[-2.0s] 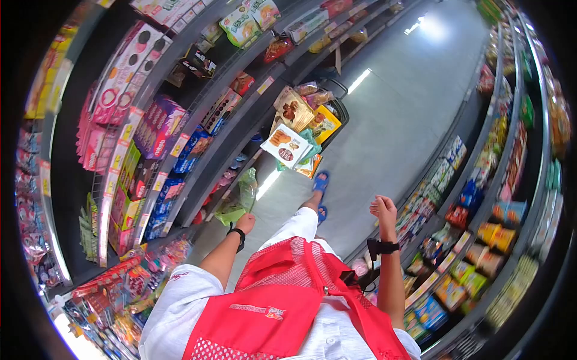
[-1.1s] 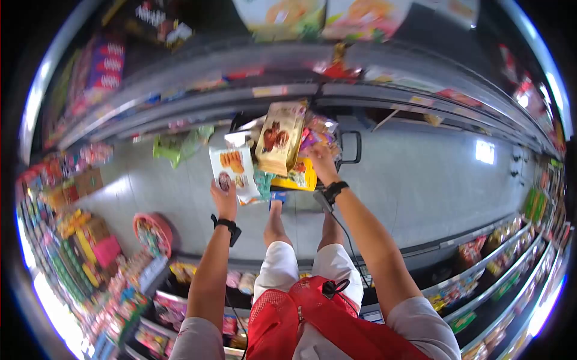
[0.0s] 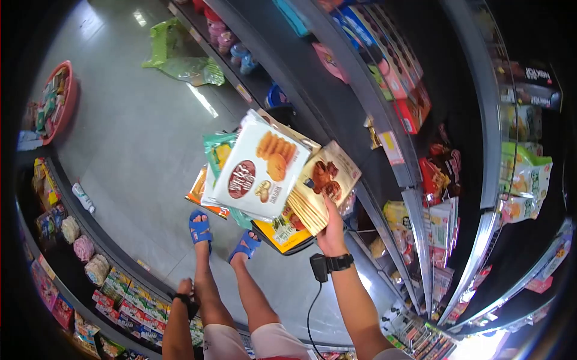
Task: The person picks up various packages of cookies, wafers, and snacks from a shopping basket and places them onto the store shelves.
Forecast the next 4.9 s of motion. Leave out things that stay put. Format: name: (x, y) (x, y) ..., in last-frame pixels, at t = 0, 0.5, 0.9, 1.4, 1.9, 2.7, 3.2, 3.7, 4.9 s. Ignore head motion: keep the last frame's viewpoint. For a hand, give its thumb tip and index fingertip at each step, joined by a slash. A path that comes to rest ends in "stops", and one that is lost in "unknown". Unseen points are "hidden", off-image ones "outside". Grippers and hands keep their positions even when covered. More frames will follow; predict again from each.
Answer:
beige wafer package: (325, 183) (324, 192) (333, 197) (365, 147) (360, 108) (361, 113) (361, 113) (361, 113) hidden
white cookie bag: (260, 166) (260, 166) (260, 166) (260, 166) (260, 166) (260, 169) (237, 214) (206, 247) (367, 168)
left hand: (187, 275)/(188, 277) (204, 291)/(212, 288) (201, 284)/(209, 282) (200, 287)/(207, 285) (199, 294)/(206, 294) (218, 198)/(210, 190) (200, 218)/(185, 201) (160, 234)/(159, 211) (228, 226)/(212, 218)
right hand: (329, 198)/(321, 192) (330, 201)/(318, 197) (351, 216)/(338, 209) (379, 162)/(370, 155) (374, 119)/(364, 118) (294, 165)/(311, 143) (275, 226)/(276, 215) (230, 271)/(235, 254) (374, 191)/(364, 192)

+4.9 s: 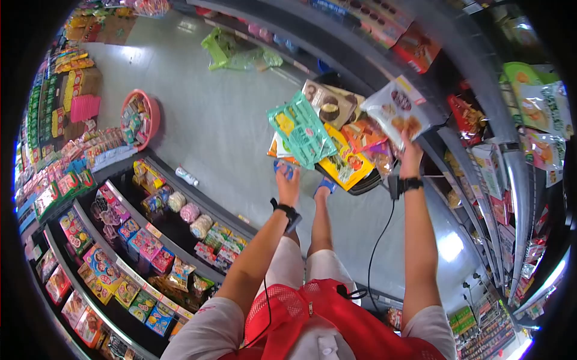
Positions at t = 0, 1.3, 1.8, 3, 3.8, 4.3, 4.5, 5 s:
white cookie bag: (398, 111) (349, 52) stops
brown 3 Layer cookie box: (326, 103) (326, 103) (328, 104) (317, 148) (299, 166) (282, 175) (282, 176) (282, 182)
yellow 3 Layer cookie box: (352, 102) (352, 102) (347, 105) (341, 147) (327, 167) (311, 175) (311, 176) (311, 182)
brown 3 Layer cookie box: hidden hidden hidden (345, 101) (345, 101) (359, 109) (364, 112) (362, 124)
teal snack bag: (301, 130) (301, 131) (303, 130) (322, 100) stops
orange snack box: (362, 134) (362, 134) (362, 134) (362, 134) (362, 134) (353, 109) stops
left hand: (296, 170)/(285, 166) (300, 158)/(296, 158) (297, 161)/(297, 160) (310, 155)/(317, 149) (284, 164)/(298, 164) (267, 175)/(283, 173) (267, 177)/(282, 174) (267, 182)/(281, 180)
right hand: (406, 131)/(402, 133) (363, 68)/(373, 70) (333, 108)/(352, 96) (328, 170)/(344, 147) (359, 134)/(360, 142) (359, 123)/(358, 121) stops

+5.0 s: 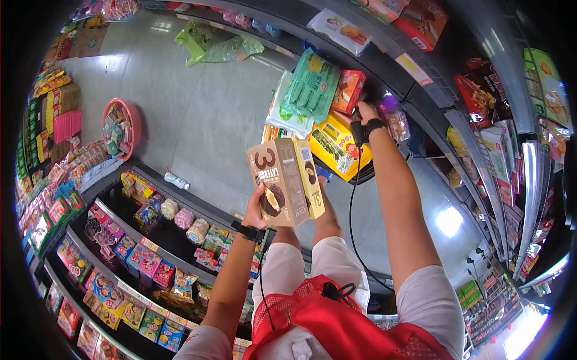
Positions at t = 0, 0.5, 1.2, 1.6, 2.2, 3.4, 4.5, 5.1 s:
brown 3 Layer cookie box: (277, 182) (286, 190) (309, 227) (359, 331) outside outside hidden hidden
yellow 3 Layer cookie box: (309, 179) (318, 186) (367, 244) (426, 348) outside hidden hidden hidden
brown 3 Layer cookie box: (359, 108) (364, 103) (467, 260) outside outside hidden hidden hidden
left hand: (260, 185)/(276, 180) (269, 192)/(285, 187) (281, 245)/(306, 233) outside/(356, 336) outside unknown
right hand: (353, 103)/(356, 103) (353, 102)/(364, 108) (457, 253)/(487, 236) (480, 358)/(484, 331) unknown

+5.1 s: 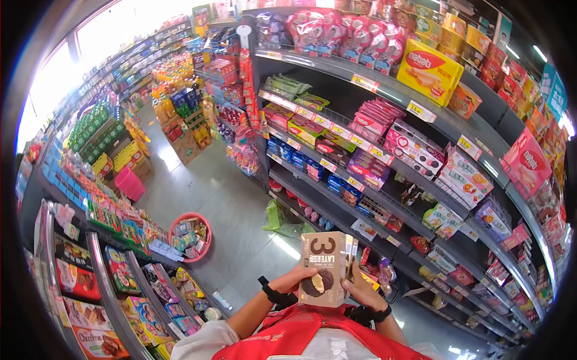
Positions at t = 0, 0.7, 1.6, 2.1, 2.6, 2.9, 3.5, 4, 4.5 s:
brown 3 Layer cookie box: (322, 268) (313, 275) (373, 302) (431, 300) (438, 304) (432, 308) (434, 309) (453, 306) (469, 301)
yellow 3 Layer cookie box: (348, 257) (341, 269) (399, 294) (444, 294) (446, 290) (448, 287) (452, 282) (466, 280) (479, 277)
brown 3 Layer cookie box: (354, 259) (349, 269) (403, 296) (447, 294) (450, 293) (452, 292) (457, 289) (472, 282) (484, 275)
left hand: (317, 270)/(326, 263) (302, 273)/(312, 273) (367, 296)/(369, 291) (429, 298)/(425, 297) (441, 302)/(433, 296) (434, 306)/(427, 298) (438, 313)/(432, 299) (451, 311)/(444, 295) (469, 306)/(462, 294)
right hand: (340, 284)/(354, 260) (329, 295)/(350, 266) (385, 318)/(400, 297) (446, 309)/(443, 291) (452, 310)/(442, 292) (447, 314)/(438, 294) (443, 321)/(449, 297) (461, 320)/(465, 296) (477, 314)/(478, 292)

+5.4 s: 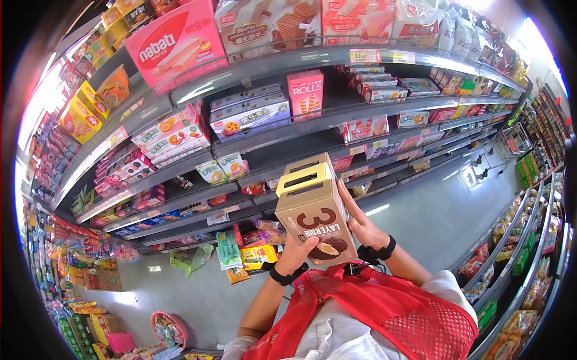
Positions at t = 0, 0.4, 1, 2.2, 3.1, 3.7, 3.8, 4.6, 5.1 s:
brown 3 Layer cookie box: (316, 226) (335, 168) (323, 135) (316, 134) (323, 138) (347, 163) (342, 175) (253, 309) (192, 307)
yellow 3 Layer cookie box: (305, 178) (351, 104) (350, 73) (370, 71) (370, 71) (356, 111) (347, 129) (195, 336) (130, 305)
brown 3 Layer cookie box: (309, 163) (353, 93) hidden hidden hidden (348, 101) (339, 120) (187, 330) (122, 297)
left hand: (317, 237)/(307, 215) (369, 152)/(350, 136) (375, 107)/(358, 100) (369, 117)/(343, 106) (375, 116)/(356, 103) (386, 157)/(343, 143) (381, 176)/(334, 161) (237, 359)/(227, 338) (162, 336)/(155, 318)
right hand: (354, 224)/(342, 183) (396, 137)/(374, 117) unknown

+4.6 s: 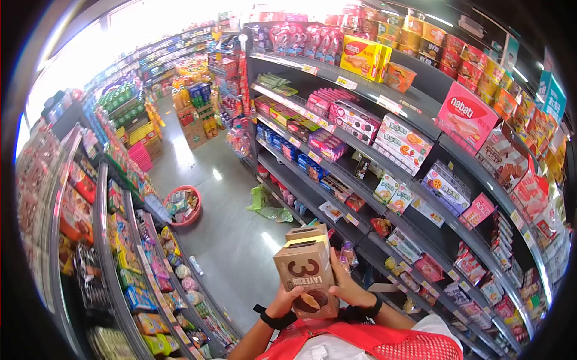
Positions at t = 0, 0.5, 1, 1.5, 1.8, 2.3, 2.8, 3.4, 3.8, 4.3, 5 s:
brown 3 Layer cookie box: (307, 279) (274, 226) (286, 194) (360, 181) (450, 133) (458, 97) (448, 113) (446, 111) (446, 113) (446, 113) hidden
yellow 3 Layer cookie box: (305, 241) (273, 167) (270, 120) (316, 78) (374, 50) hidden hidden hidden hidden hidden hidden
brown 3 Layer cookie box: (307, 231) (276, 157) (276, 110) (321, 70) (350, 62) (392, 55) (424, 53) hidden hidden hidden hidden
left hand: (302, 287)/(305, 270) (265, 208)/(268, 195) (247, 146)/(261, 136) (280, 101)/(303, 79) (353, 63)/(369, 45) (410, 57)/(414, 44) (411, 76)/(415, 56) (402, 77)/(408, 66) (326, 92)/(332, 84) (219, 210)/(218, 212) (271, 222)/(271, 224)
right hand: (330, 291)/(334, 250) (282, 204)/(296, 178) (253, 143)/(287, 135) (292, 110)/(323, 113) (400, 82)/(394, 81) (430, 50)/(424, 52) (435, 68)/(429, 69) (440, 77)/(445, 85) (375, 169)/(369, 169) (276, 302)/(276, 305) (309, 285)/(307, 288)

